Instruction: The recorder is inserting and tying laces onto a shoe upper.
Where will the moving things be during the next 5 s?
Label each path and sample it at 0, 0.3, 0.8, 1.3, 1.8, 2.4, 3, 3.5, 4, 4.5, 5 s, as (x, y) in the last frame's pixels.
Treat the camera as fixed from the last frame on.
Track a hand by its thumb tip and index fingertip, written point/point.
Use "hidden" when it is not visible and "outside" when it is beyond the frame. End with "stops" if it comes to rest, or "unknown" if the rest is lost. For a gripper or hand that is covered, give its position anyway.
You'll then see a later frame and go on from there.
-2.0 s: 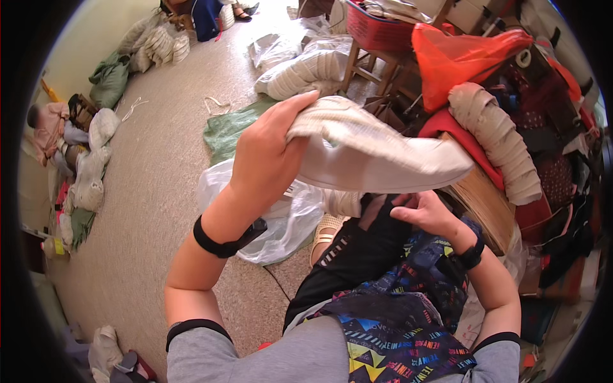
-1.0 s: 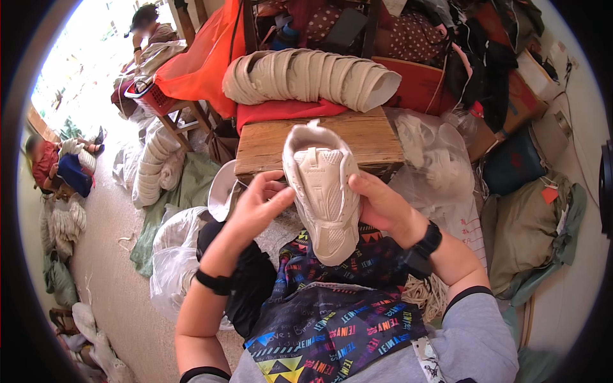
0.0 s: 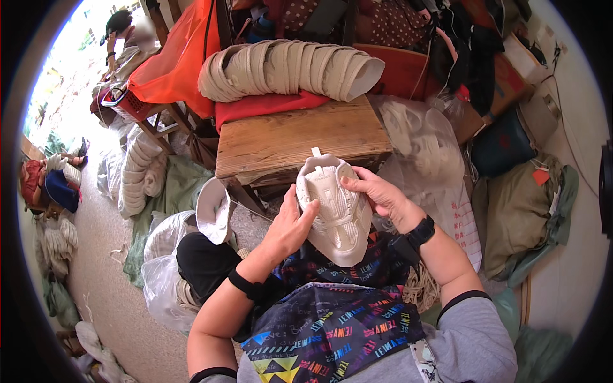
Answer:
flat white shoelace: hidden hidden hidden hidden hidden (378, 203) (351, 221) (335, 223) (340, 219) (335, 217) (329, 217)
left hand: (315, 202)/(295, 183) (314, 211)/(290, 190) (304, 216)/(301, 181) (317, 202)/(331, 181) (316, 209)/(330, 179) (376, 201)/(381, 180) (316, 239)/(318, 242) (322, 235)/(325, 234) (319, 236)/(330, 221) (315, 231)/(328, 221) (315, 229)/(319, 213)
right hand: (343, 176)/(339, 171) (351, 183)/(343, 185) (395, 251)/(389, 252) (415, 247)/(416, 246) (408, 235)/(412, 234) (382, 211)/(383, 204) (399, 194)/(394, 186) (346, 224)/(348, 221) (349, 217)/(354, 214) (340, 215)/(344, 211) (335, 218)/(340, 215)

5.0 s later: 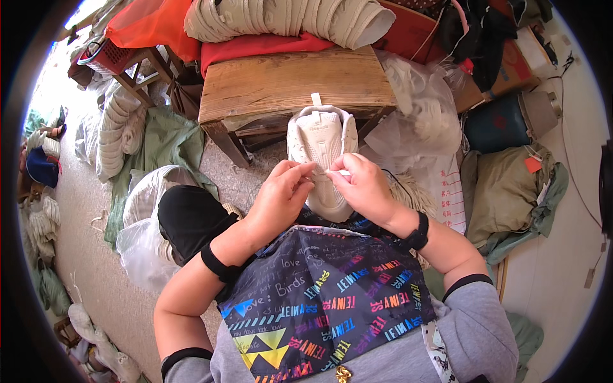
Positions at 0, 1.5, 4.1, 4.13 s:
left hand: (309, 184)/(315, 167) (305, 177)/(289, 164) (307, 182)/(304, 192) (308, 183)/(305, 193)
right hand: (332, 173)/(338, 171) (332, 176)/(339, 170) (349, 180)/(355, 184) (348, 179)/(355, 184)

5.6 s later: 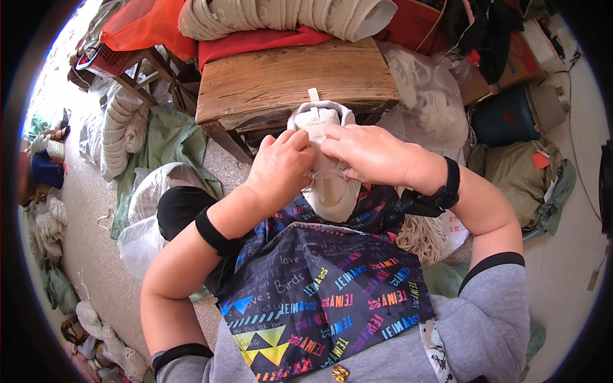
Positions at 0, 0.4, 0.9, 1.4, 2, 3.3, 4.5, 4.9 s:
flat white shoelace: (323, 173) (323, 167) (324, 167) (341, 166) (329, 156) (354, 140) (279, 121) (319, 166)
left hand: (304, 179)/(306, 165) (304, 172)/(302, 166) (308, 154)/(305, 158) (336, 163)/(335, 158) (327, 136)/(331, 128) (334, 173)/(348, 194) (173, 93)/(184, 90) (118, 187)/(117, 183)
right hand: (349, 173)/(338, 156) (346, 172)/(345, 156) (344, 170)/(346, 156) (348, 176)/(354, 165) (338, 159)/(345, 151) unknown

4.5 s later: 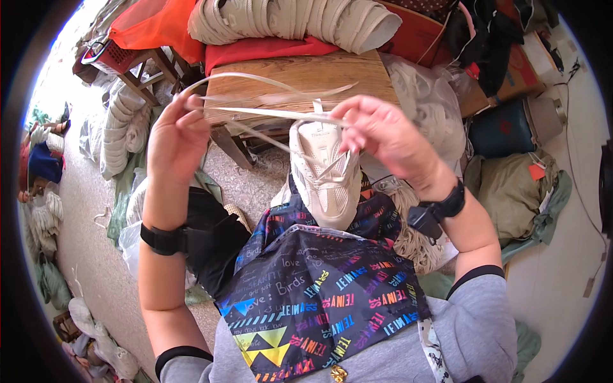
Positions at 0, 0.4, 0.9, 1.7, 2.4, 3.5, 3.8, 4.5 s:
flat white shoelace: (287, 129) (322, 174) (327, 174) (326, 179) (327, 178) (326, 166) (314, 173) (366, 138)
left hand: (183, 94)/(194, 93) (118, 184)/(117, 181) (132, 165)/(135, 159) (304, 178)/(304, 184) (311, 181)/(301, 185) (315, 159)/(308, 165) (317, 137)/(320, 146) (351, 149)/(348, 183)
right hand: (342, 124)/(326, 122) (480, 75)/(475, 69) (499, 138)/(496, 136) (349, 180)/(353, 185) (355, 181)/(359, 178) (333, 155)/(337, 161) (333, 168)/(334, 170) unknown

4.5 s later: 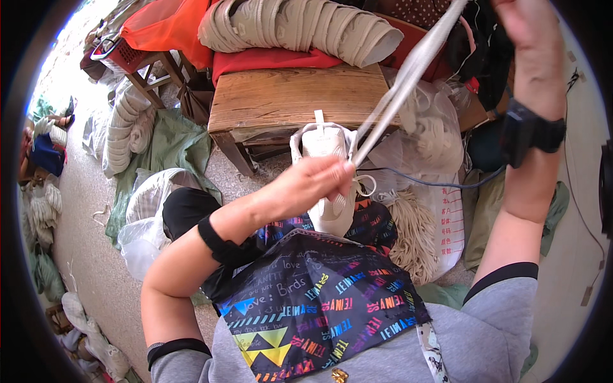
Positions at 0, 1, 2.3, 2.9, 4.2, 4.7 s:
flat white shoelace: (365, 148) (339, 167) (311, 170) (314, 174) (308, 169) (308, 169)
left hand: (350, 158)/(346, 191) (319, 95)/(308, 157) (314, 189)/(312, 178) (297, 161)/(295, 174) (313, 191)/(310, 186) (314, 193)/(311, 185)

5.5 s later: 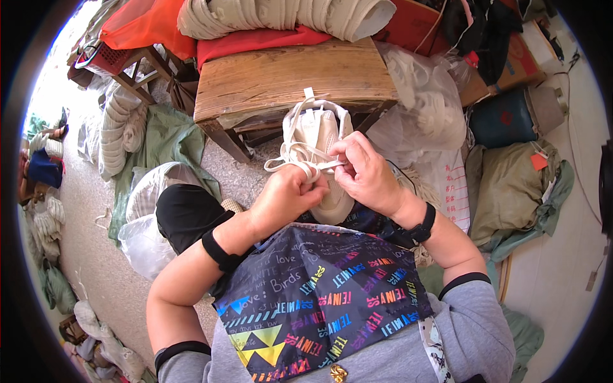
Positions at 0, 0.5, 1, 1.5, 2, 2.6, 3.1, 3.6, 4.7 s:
left hand: (316, 191)/(312, 185) (313, 184)/(311, 179) (292, 177)/(287, 169) (289, 161)/(282, 158) (311, 170)/(302, 161) (291, 171)/(287, 170) (303, 174)/(299, 167) (308, 174)/(303, 171) (310, 173)/(296, 178)
right hand: (343, 167)/(335, 151) (349, 172)/(340, 155) (347, 174)/(341, 161) (339, 171)/(341, 165) (339, 165)/(341, 158) (341, 164)/(339, 159) (330, 177)/(337, 170) (338, 178)/(340, 172) (342, 178)/(348, 171)

